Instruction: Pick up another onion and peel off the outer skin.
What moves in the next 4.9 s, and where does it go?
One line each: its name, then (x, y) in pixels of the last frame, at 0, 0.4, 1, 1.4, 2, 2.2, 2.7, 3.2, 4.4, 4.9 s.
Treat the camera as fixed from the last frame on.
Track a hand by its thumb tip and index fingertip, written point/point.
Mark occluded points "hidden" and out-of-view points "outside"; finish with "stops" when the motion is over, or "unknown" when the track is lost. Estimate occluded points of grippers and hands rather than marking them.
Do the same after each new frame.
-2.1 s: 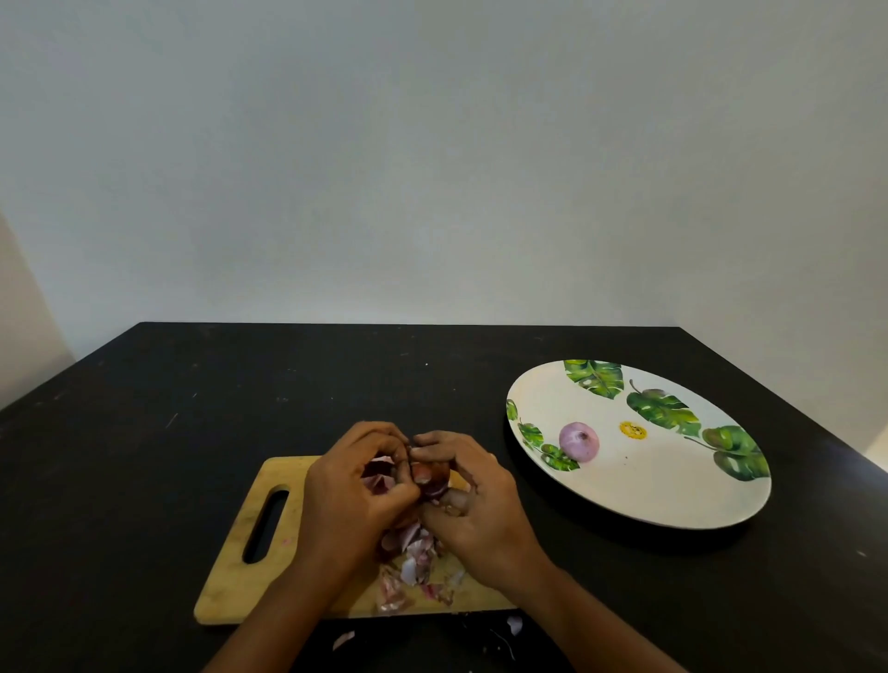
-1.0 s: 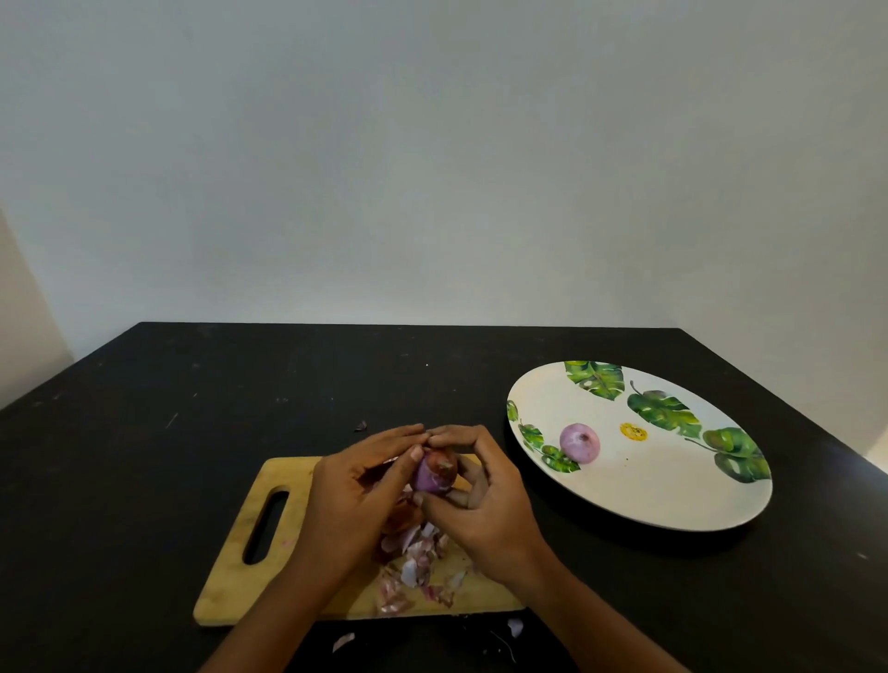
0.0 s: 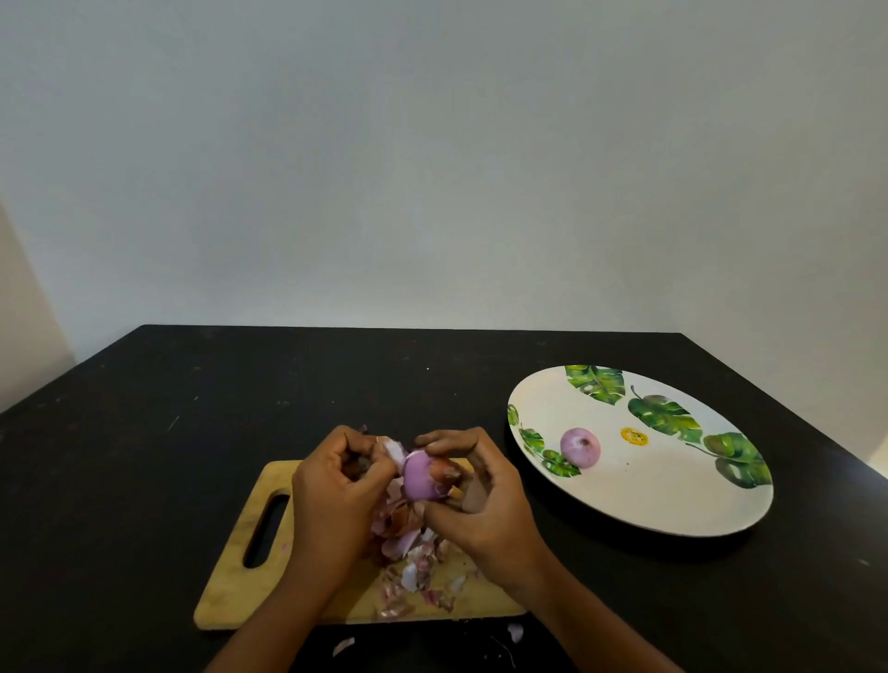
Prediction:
small red onion: (429, 475) (434, 469) (438, 469) (437, 463) (433, 466) (437, 463) (435, 466) (428, 471) (432, 463) (448, 458)
left hand: (395, 445)/(381, 462) (385, 459)/(380, 466) (390, 454)/(404, 442) (399, 446)/(413, 450) (398, 440)/(400, 442) (411, 447)/(412, 433) (421, 479)/(421, 453) (410, 486)/(409, 475) (396, 460)/(401, 458) (395, 456)/(397, 447)
right hand: (414, 501)/(428, 449) (425, 508)/(430, 448) (423, 489)/(431, 447) (429, 481)/(429, 430) (422, 499)/(426, 436) (422, 495)/(427, 437) (424, 498)/(425, 440) (422, 510)/(422, 445) (421, 488)/(428, 438) (455, 461)/(430, 435)

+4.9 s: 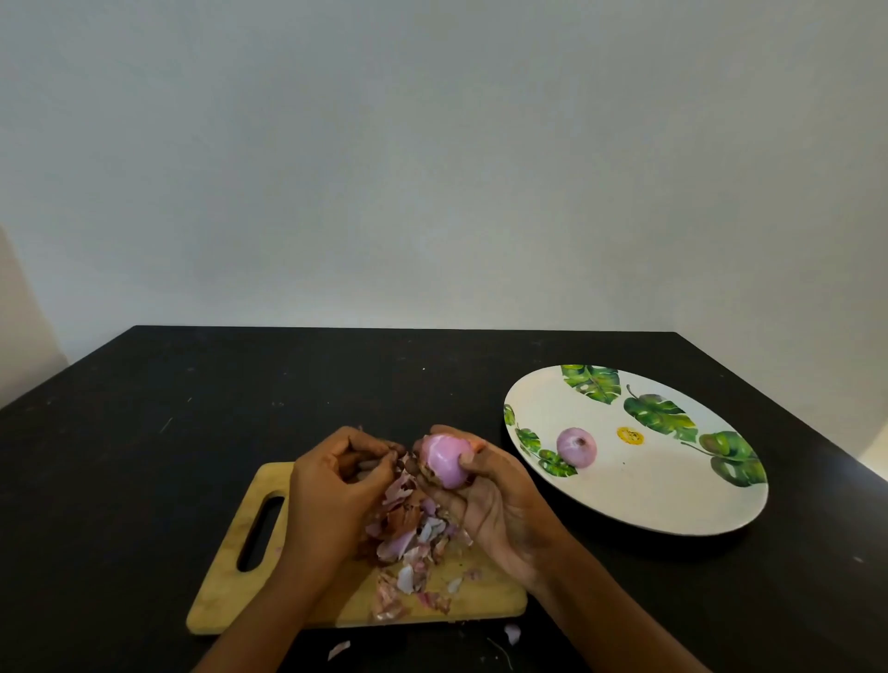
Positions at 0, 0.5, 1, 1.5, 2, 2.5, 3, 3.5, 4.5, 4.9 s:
small red onion: (444, 459) (439, 464) (435, 473) (428, 476) (438, 457) (436, 465) (431, 470) (427, 474) (425, 471) (436, 459)
left hand: (390, 458)/(393, 449) (418, 463)/(415, 432) (419, 480)/(422, 465) (403, 476)/(406, 465) (373, 453)/(366, 454) (424, 468)/(422, 444) (420, 478)/(411, 463) (408, 501)/(405, 470) (393, 463)/(394, 462) (377, 459)/(382, 464)
right hand: (451, 462)/(426, 436) (426, 489)/(425, 435) (423, 499)/(426, 448) (416, 503)/(421, 454) (436, 479)/(444, 435) (424, 488)/(433, 444) (416, 491)/(425, 446) (411, 499)/(422, 451) (414, 496)/(430, 459) (426, 479)/(450, 436)

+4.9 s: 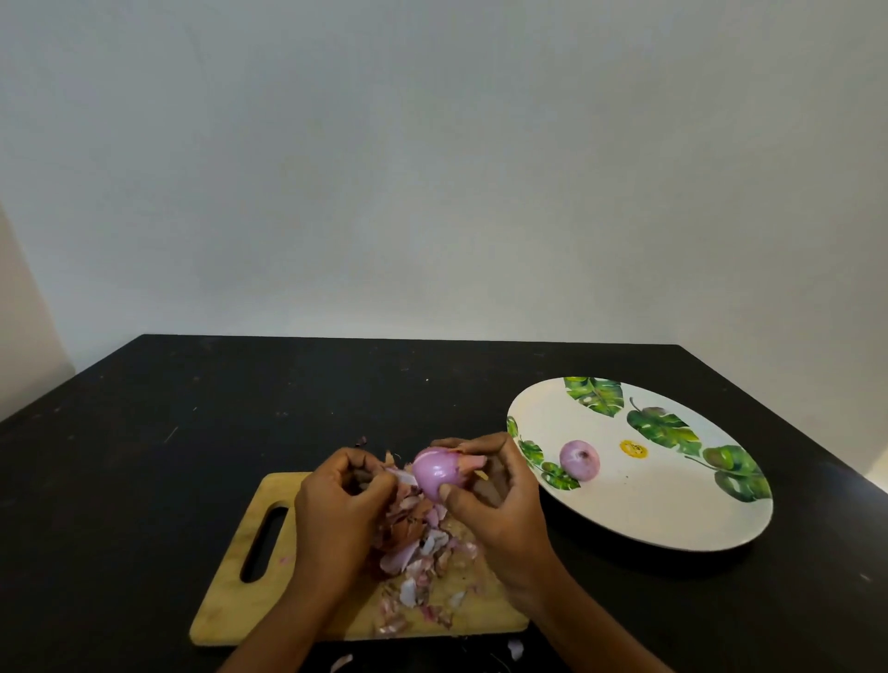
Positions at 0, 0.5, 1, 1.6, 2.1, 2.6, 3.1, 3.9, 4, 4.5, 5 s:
small red onion: (440, 472) (453, 469) (441, 478) (436, 489) (433, 496) (432, 501) (435, 482) (438, 495) (437, 495) (417, 500) (420, 506)
left hand: (380, 471)/(385, 476) (369, 468)/(373, 472) (421, 461)/(420, 451) (420, 483)/(427, 468) (418, 489)/(426, 486) (422, 491)/(428, 463) (387, 458)/(392, 462) (424, 496)/(427, 478) (422, 491)/(425, 476) (392, 459)/(392, 466) (382, 473)/(377, 471)
right hand: (430, 492)/(454, 449) (468, 467)/(451, 455) (435, 493)/(441, 453) (422, 507)/(426, 466) (414, 518)/(415, 491) (411, 522)/(411, 490) (418, 509)/(437, 458) (412, 513)/(424, 473) (411, 513)/(420, 479) (406, 527)/(412, 477) (400, 537)/(427, 473)

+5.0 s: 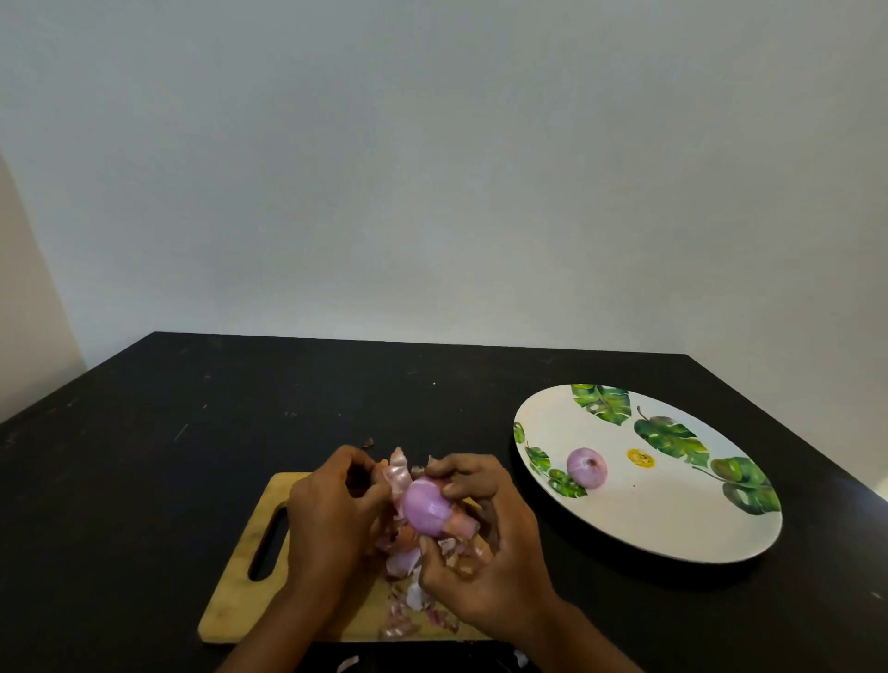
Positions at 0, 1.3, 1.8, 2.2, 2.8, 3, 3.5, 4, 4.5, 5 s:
small red onion: (430, 508) (436, 476) (440, 489) (439, 495) (437, 485) (432, 485) (434, 477) (444, 481) (447, 482) (462, 468)
left hand: (390, 475)/(386, 472) (399, 454)/(406, 440) (431, 491)/(433, 469) (429, 494)/(430, 485) (432, 468)/(429, 470) (399, 459)/(409, 467) (377, 460)/(399, 465) (413, 441)/(427, 466) (423, 457)/(433, 490) (399, 442)/(431, 461)
right hand: (410, 538)/(437, 476) (436, 500)/(448, 452) (431, 503)/(432, 463) (429, 504)/(423, 461) (431, 504)/(433, 472) (436, 501)/(438, 473) (445, 482)/(450, 458) (435, 497)/(447, 456) (423, 500)/(444, 454) (455, 472)/(459, 445)

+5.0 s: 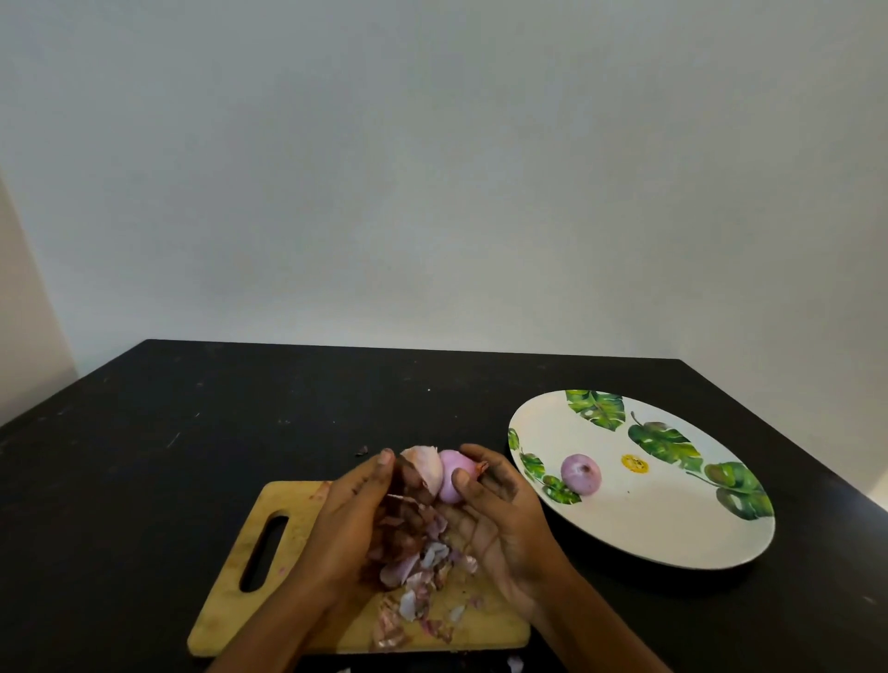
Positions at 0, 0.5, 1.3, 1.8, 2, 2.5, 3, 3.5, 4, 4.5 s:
small red onion: (455, 476) (437, 495) (441, 495) (449, 485) (474, 464) (477, 467) (443, 488) (465, 471) (441, 498) (424, 493)
left hand: (392, 450)/(425, 469) (409, 482)/(420, 476) (421, 480)/(429, 474) (412, 472)/(422, 482) (413, 472)/(424, 477) (426, 493)/(402, 439) (410, 470)/(436, 487) (409, 482)/(416, 462) (451, 524)/(442, 453) (415, 493)/(422, 470)
right hand: (449, 480)/(452, 453) (441, 480)/(423, 471) (445, 477)/(433, 470) (452, 473)/(440, 462) (483, 451)/(456, 456) (489, 447)/(464, 462) (441, 480)/(439, 463) (481, 462)/(461, 450) (436, 493)/(436, 475) (401, 503)/(416, 469)

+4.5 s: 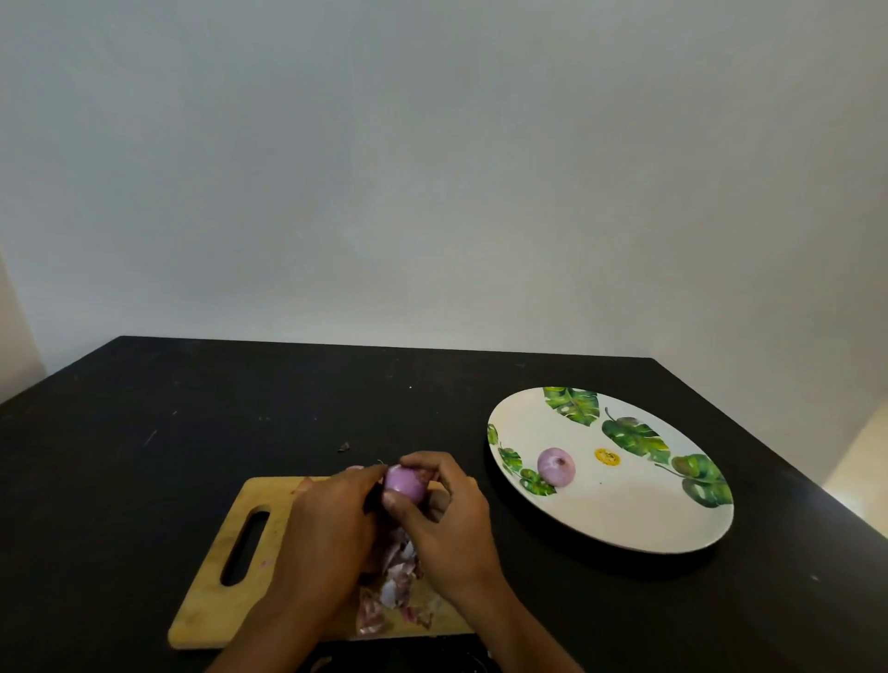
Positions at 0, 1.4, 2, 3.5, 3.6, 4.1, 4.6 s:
small red onion: (405, 486) (434, 463) (425, 469) (431, 466) (427, 469) (420, 477) (440, 463)
left hand: (397, 486)/(403, 464) (384, 481)/(406, 449) (417, 485)/(414, 474) (396, 479)/(398, 435) (411, 475)/(408, 438) (390, 478)/(402, 479) (406, 462)/(407, 483)
right hand: (382, 496)/(397, 463) (443, 447)/(427, 449) (441, 451)/(416, 456) (439, 453)/(424, 449) (435, 456)/(422, 451) (409, 472)/(415, 453) (413, 483)/(434, 437)

